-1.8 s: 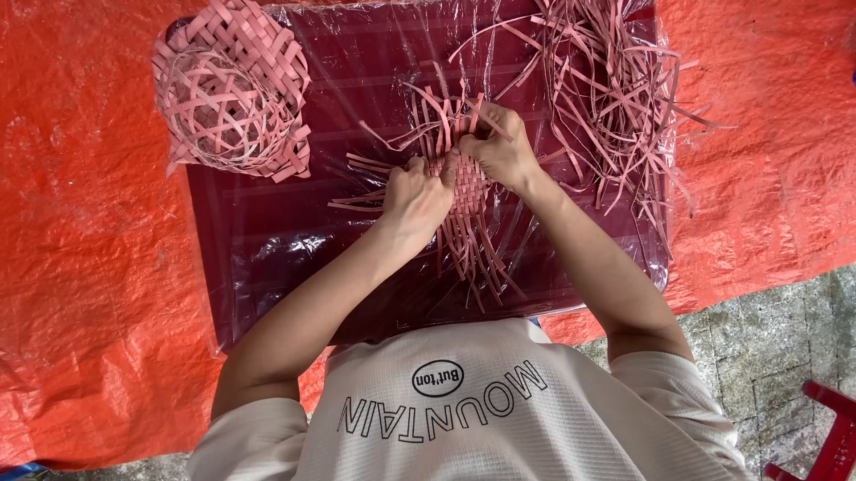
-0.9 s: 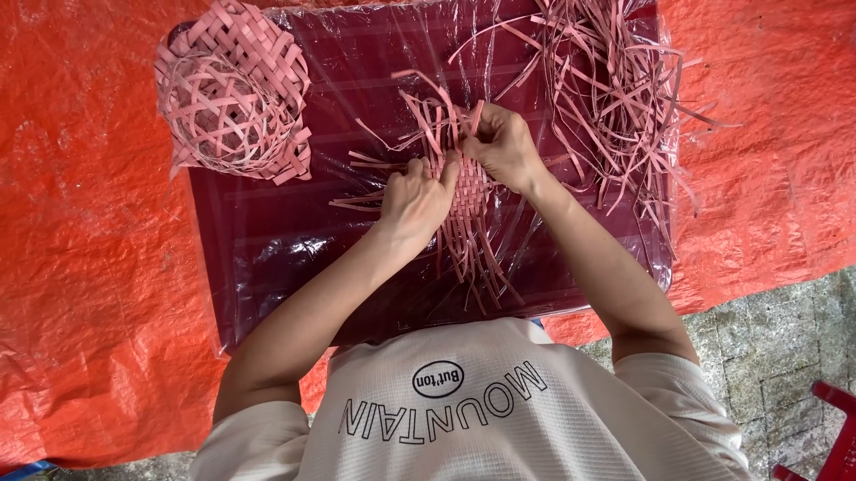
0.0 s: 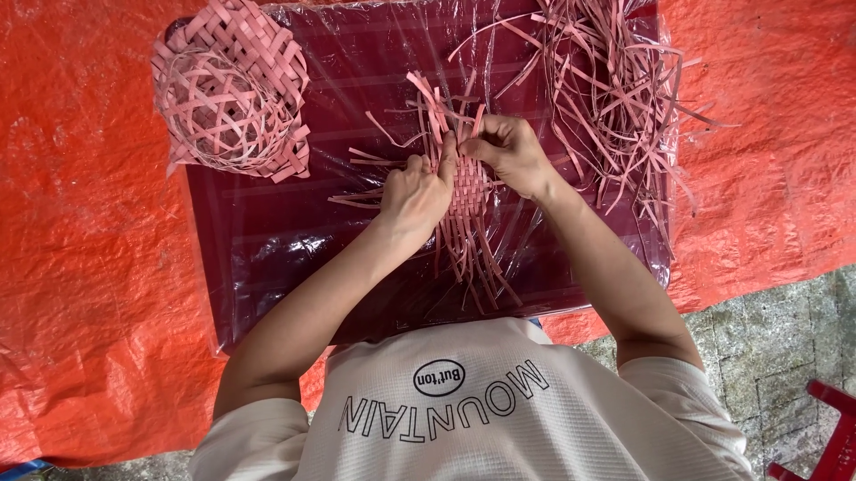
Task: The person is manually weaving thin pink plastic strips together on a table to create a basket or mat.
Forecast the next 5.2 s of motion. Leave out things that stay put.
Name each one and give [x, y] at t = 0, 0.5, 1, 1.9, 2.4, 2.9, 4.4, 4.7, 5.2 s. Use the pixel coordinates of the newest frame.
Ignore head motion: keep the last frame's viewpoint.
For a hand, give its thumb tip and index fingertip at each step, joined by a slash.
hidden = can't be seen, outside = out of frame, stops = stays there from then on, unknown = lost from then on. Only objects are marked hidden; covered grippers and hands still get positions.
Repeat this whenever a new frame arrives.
left hand: [432, 191]/[448, 140] [422, 192]/[445, 132] [422, 192]/[444, 140] [424, 195]/[438, 141] [425, 191]/[437, 136] [427, 194]/[441, 156] [442, 171]/[444, 147] [453, 156]/[447, 146] [453, 145]/[453, 144]
right hand: [461, 149]/[462, 147] [460, 141]/[457, 152] [465, 129]/[457, 125] [469, 146]/[456, 136] [467, 144]/[456, 137] [471, 145]/[458, 138] [463, 141]/[465, 140] stops

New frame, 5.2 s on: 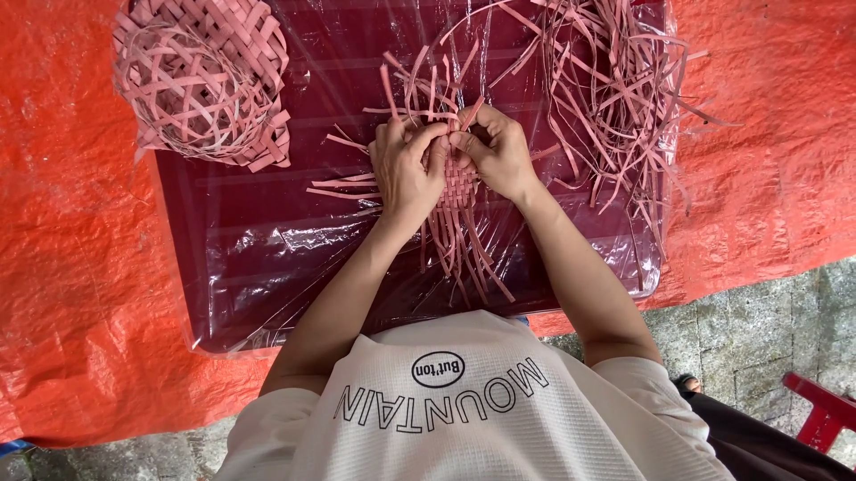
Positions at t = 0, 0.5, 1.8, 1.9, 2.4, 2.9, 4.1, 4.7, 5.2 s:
left hand: [442, 137]/[442, 136] [438, 135]/[438, 137] [448, 138]/[438, 116] [449, 139]/[439, 118] [451, 143]/[435, 128] [445, 142]/[439, 142] [428, 158]/[439, 143] [436, 154]/[443, 161] [435, 156]/[448, 160]
right hand: [449, 132]/[451, 130] [449, 133]/[449, 133] [459, 134]/[447, 128] [460, 134]/[442, 124] [450, 126]/[453, 133] [458, 140]/[455, 144] [455, 129]/[461, 113] [461, 131]/[456, 124] [456, 141]/[455, 133]

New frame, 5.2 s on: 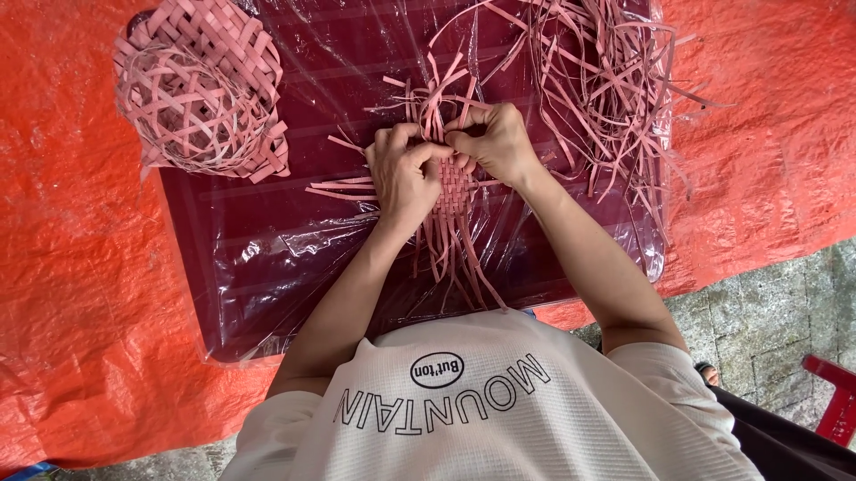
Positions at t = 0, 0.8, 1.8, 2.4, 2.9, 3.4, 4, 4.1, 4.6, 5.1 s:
left hand: [430, 158]/[443, 161] [440, 140]/[434, 142] [430, 161]/[429, 160] [427, 163]/[426, 163] [423, 169]/[430, 158] [427, 152]/[431, 146] stops
right hand: [449, 142]/[447, 134] [461, 146]/[452, 143] [450, 125]/[448, 122] [467, 147]/[448, 141] [441, 148]/[432, 133] [442, 145]/[446, 141] [443, 142]/[435, 121] [446, 141]/[437, 134] [450, 143]/[447, 147] [444, 138]/[434, 132]

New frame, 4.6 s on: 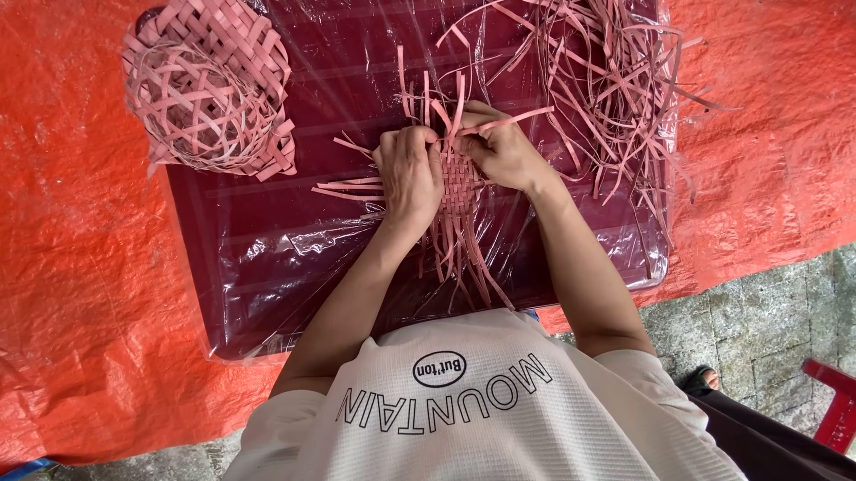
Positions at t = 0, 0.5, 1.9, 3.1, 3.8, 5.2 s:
right hand: [458, 141]/[456, 146] [453, 136]/[442, 130] [453, 138]/[455, 131] [443, 147]/[436, 136] [444, 145]/[441, 145] [451, 120]/[447, 126]

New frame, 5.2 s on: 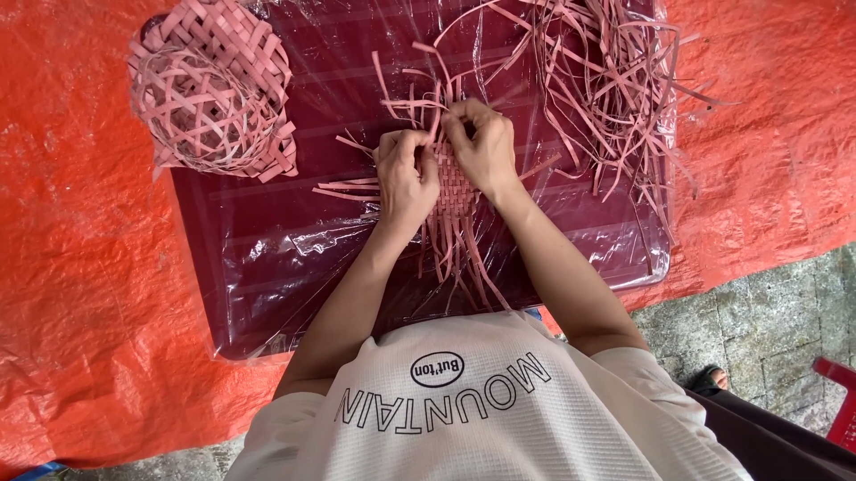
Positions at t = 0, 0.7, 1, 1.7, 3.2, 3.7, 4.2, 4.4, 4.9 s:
left hand: [423, 149]/[430, 144] [421, 149]/[412, 121] [415, 153]/[417, 130] [417, 163]/[412, 109] [420, 149]/[422, 160] [415, 146]/[418, 124] [406, 144]/[422, 141] [405, 157]/[424, 147] [399, 156]/[420, 145]
right hand: [447, 119]/[444, 126] [430, 138]/[428, 132] [429, 140]/[427, 122] [431, 147]/[422, 133] [441, 136]/[445, 139] stops

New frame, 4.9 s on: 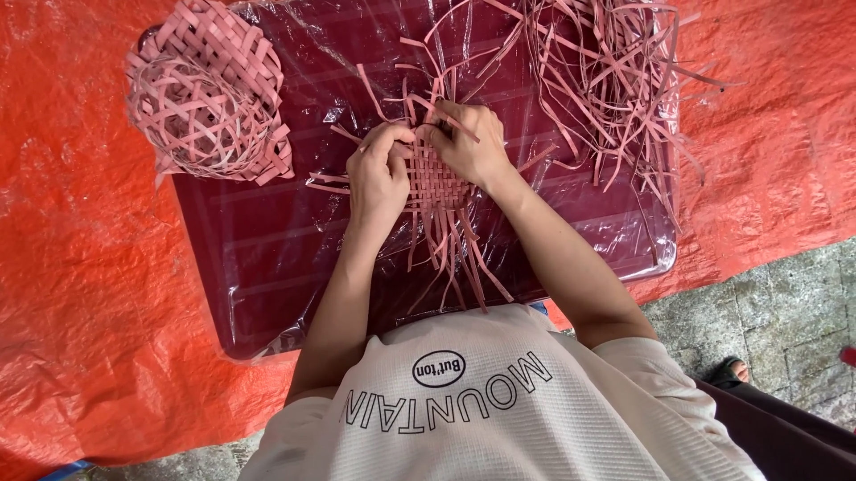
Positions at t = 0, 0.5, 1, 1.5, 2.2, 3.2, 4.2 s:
left hand: [389, 155]/[409, 143] [383, 145]/[411, 144] [412, 119]/[412, 108] [409, 120]/[415, 125] [403, 155]/[421, 156] [406, 139]/[408, 139] [388, 141]/[393, 122]
right hand: [427, 131]/[432, 131] [432, 135]/[436, 134] [426, 131]/[431, 132] [431, 133]/[442, 139] [427, 130]/[436, 135] [431, 141]/[430, 112] [412, 134]/[412, 134]

